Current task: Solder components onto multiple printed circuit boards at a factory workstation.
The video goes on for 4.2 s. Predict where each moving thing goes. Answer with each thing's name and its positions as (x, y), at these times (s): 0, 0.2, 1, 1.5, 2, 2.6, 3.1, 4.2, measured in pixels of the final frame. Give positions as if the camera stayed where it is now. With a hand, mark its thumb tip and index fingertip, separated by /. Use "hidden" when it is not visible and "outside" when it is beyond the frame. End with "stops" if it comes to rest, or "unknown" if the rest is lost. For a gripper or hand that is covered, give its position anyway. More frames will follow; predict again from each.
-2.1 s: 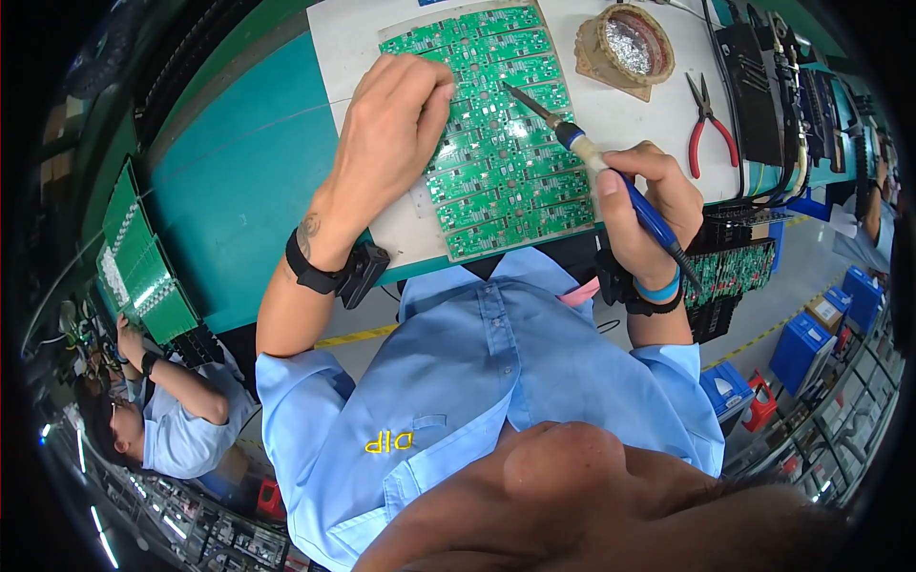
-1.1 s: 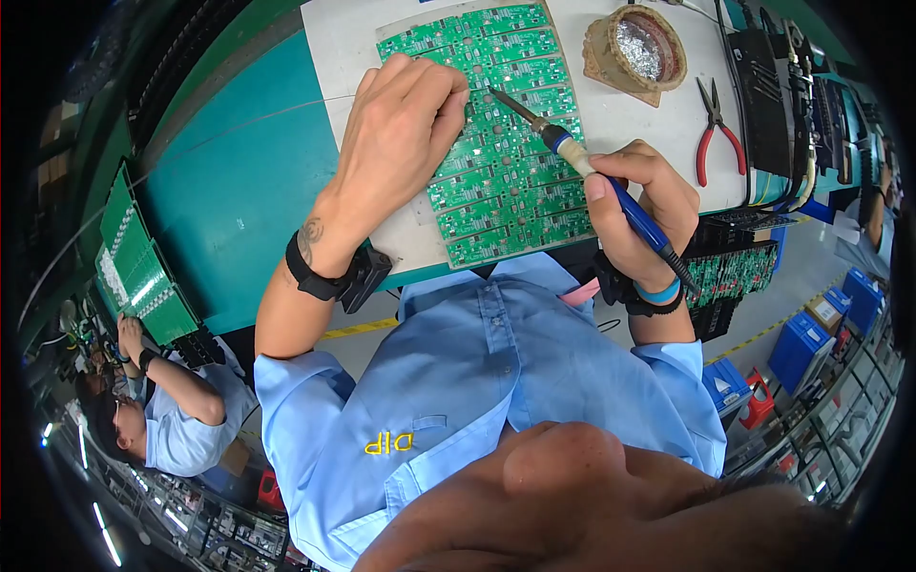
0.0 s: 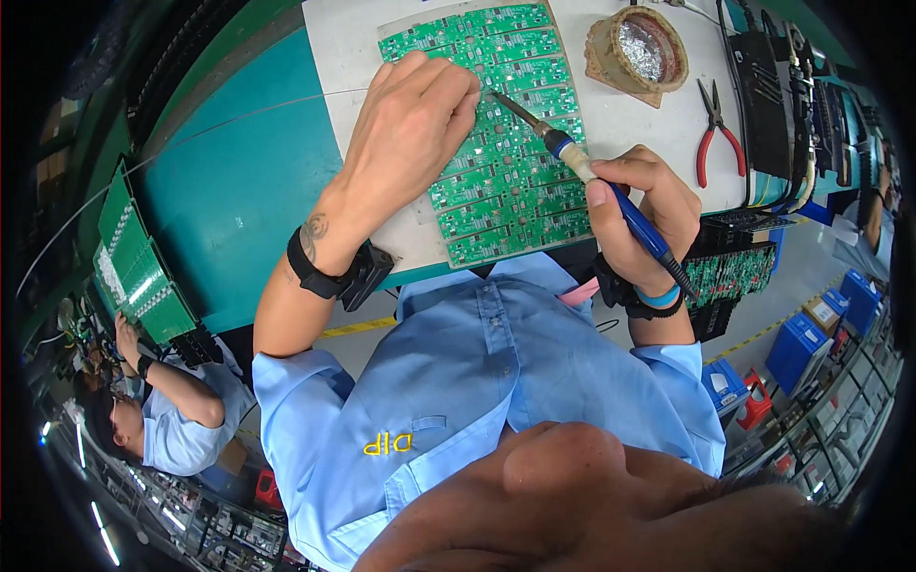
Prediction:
blue-handled soldering iron: (588, 172) (594, 174) (670, 141) (610, 181) (592, 172) (603, 172) (592, 158) (583, 154)
thin solder wire: (286, 102) (285, 101) (305, 51) (321, 20) (361, 28) (356, 30) (337, 30) (343, 33)
left hand: (466, 102)/(467, 98) (464, 99)/(464, 94) (381, 69)/(379, 75) (456, 96)/(446, 90) (452, 106)/(448, 104) (451, 99)/(445, 95) (442, 92)/(436, 85) (451, 97)/(446, 93)
right hand: (587, 182)/(600, 164) (594, 185)/(607, 168) (669, 158)/(675, 131) (609, 186)/(622, 172) (592, 180)/(601, 162) (601, 181)/(612, 165) (587, 166)/(602, 148) (583, 162)/(595, 145)

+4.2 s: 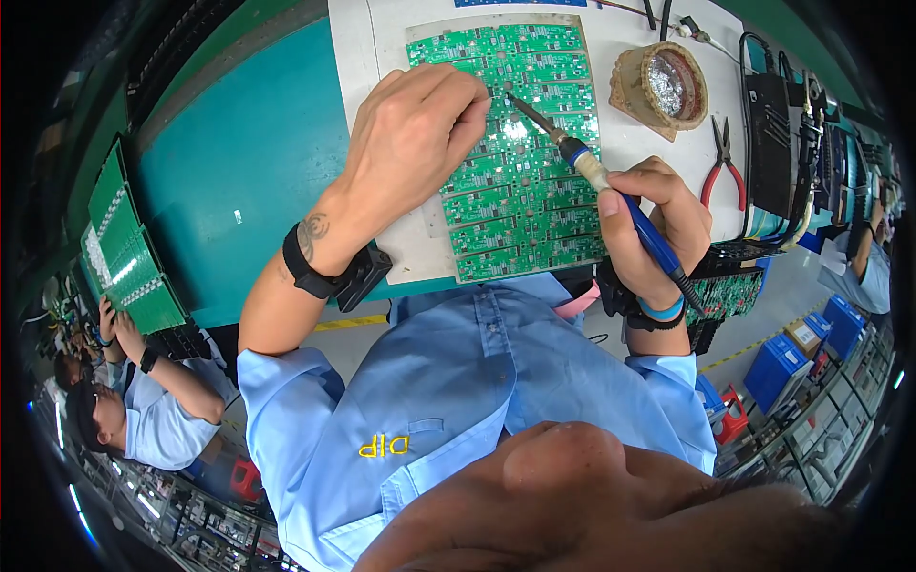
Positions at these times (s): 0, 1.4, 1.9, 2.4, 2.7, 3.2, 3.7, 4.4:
blue-handled soldering iron: (601, 182) (669, 213) (615, 196) (604, 187) (624, 191) (701, 206) (648, 225) (650, 232)
thin solder wire: (372, 29) (345, 32) (377, 27) (381, 30) (368, 26) (242, 18) outside outside
left hand: (475, 109)/(471, 104) (472, 101)/(468, 96) (474, 102)/(465, 98) (479, 105)/(471, 102) (470, 94)/(466, 89) (419, 46)/(413, 38) (411, 38)/(406, 31) (415, 38)/(412, 30)
right hand: (600, 189)/(614, 174) (662, 220)/(676, 203) (626, 201)/(629, 175) (608, 191)/(610, 170) (628, 202)/(632, 178) (670, 231)/(684, 201) (592, 244)/(629, 222) (592, 241)/(631, 238)

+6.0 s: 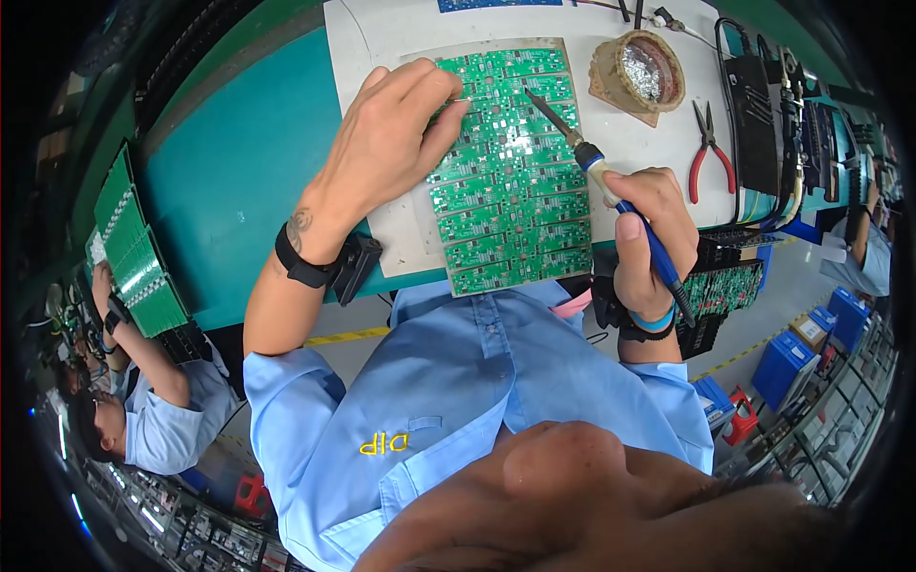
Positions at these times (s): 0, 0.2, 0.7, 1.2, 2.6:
blue-handled soldering iron: (611, 189) (600, 190) (590, 188) stops
thin solder wire: (353, 20) (346, 20) (320, 26) (318, 24) (336, 25)
left hand: (460, 112)/(451, 107) (459, 111)/(454, 105) (457, 114)/(455, 113) (458, 115)/(455, 114) (470, 118)/(468, 115)
right hand: (611, 212)/(609, 182) (605, 204)/(607, 180) (593, 202)/(596, 181) stops

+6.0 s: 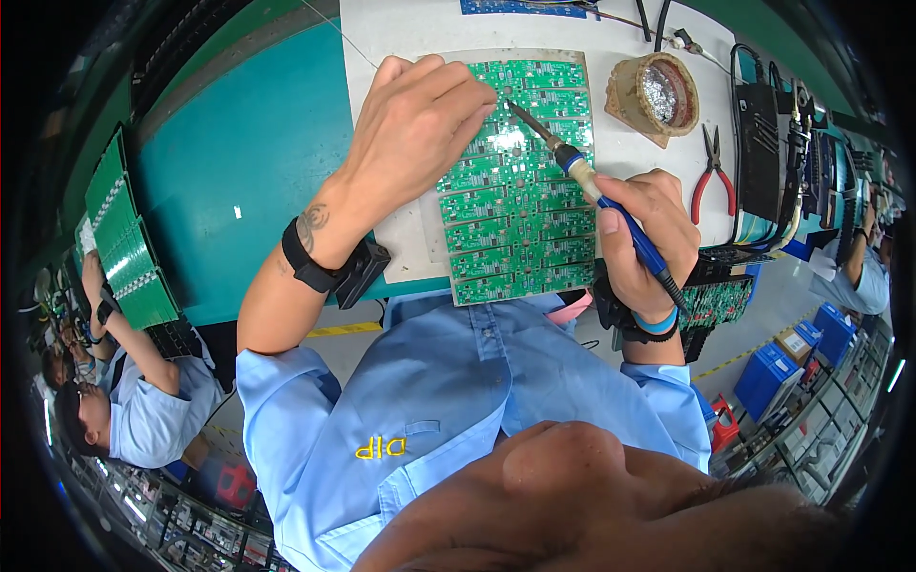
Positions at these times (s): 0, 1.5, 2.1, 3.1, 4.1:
blue-handled soldering iron: (594, 189) (604, 167) (597, 166) (603, 175) (620, 168)
thin solder wire: (332, 24) (262, 37) (265, 37) (281, 75) (266, 72)
left hand: (482, 111)/(485, 107) (474, 94)/(469, 91) (477, 95)/(476, 89) (480, 92)/(472, 82) (469, 86)/(465, 86)
right hand: (602, 210)/(600, 180) (619, 186)/(619, 164) (603, 189)/(606, 166) (612, 197)/(615, 174) (634, 194)/(640, 161)

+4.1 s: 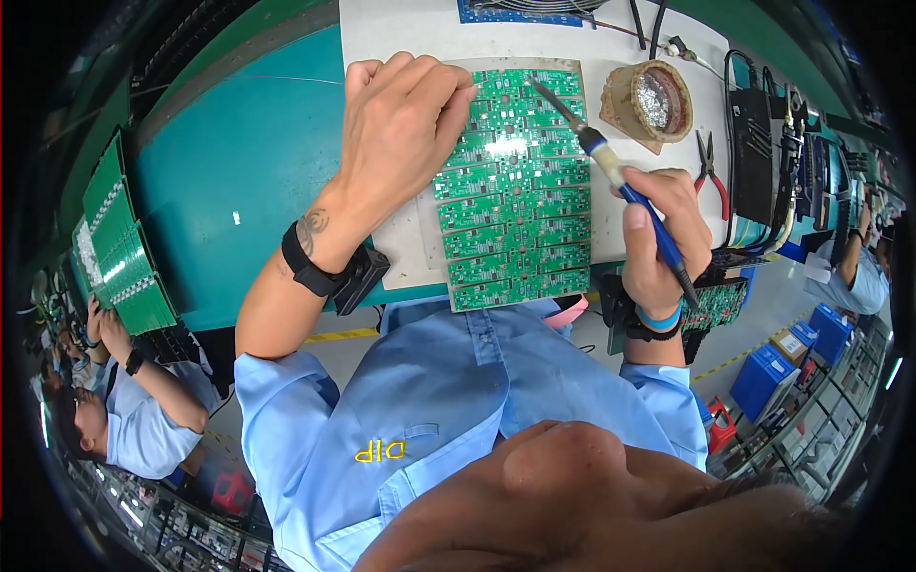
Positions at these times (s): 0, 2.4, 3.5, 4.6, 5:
blue-handled soldering iron: (615, 174) (588, 161) (657, 213) (590, 162) (591, 172)
thin solder wire: (265, 77) (263, 69) (255, 90) (253, 98) (253, 102)
left hand: (466, 93)/(462, 93) (471, 95)/(471, 90) (452, 85)/(445, 70) stops
right hand: (629, 200)/(634, 167) (594, 188)/(598, 156) (654, 230)/(664, 200) (588, 181)/(598, 145) (595, 192)/(602, 156)

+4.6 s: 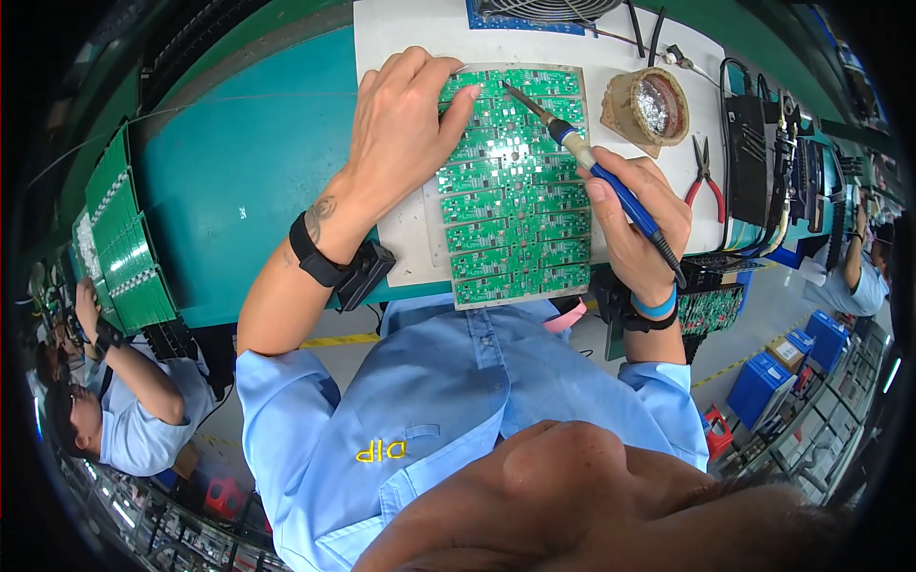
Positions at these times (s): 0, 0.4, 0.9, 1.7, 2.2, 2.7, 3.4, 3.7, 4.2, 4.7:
blue-handled soldering iron: (591, 163) (592, 172) (657, 226) (651, 242) (655, 250) (653, 248) (712, 261) (699, 164) (678, 132) (678, 132)
thin solder wire: (265, 94) (264, 98) (250, 88) (214, 45) (215, 47) (202, 57) (187, 70) (181, 76) (218, 74) (219, 63)
left hand: (470, 96)/(459, 75) (464, 89)/(453, 71) (465, 74)/(451, 63) (464, 88)/(444, 79) (457, 79)/(440, 73) (460, 71)/(449, 62) (434, 59)/(427, 60) (439, 61)/(431, 60) (452, 63)/(449, 58) (454, 62)/(452, 57)
right hand: (588, 183)/(598, 149) (595, 193)/(602, 158) (622, 245)/(636, 221) (595, 249)/(629, 233) (596, 256)/(633, 244) (593, 254)/(628, 239) (705, 282)/(708, 247) (718, 215)/(702, 176) (663, 205)/(632, 165) (587, 260)/(591, 224)

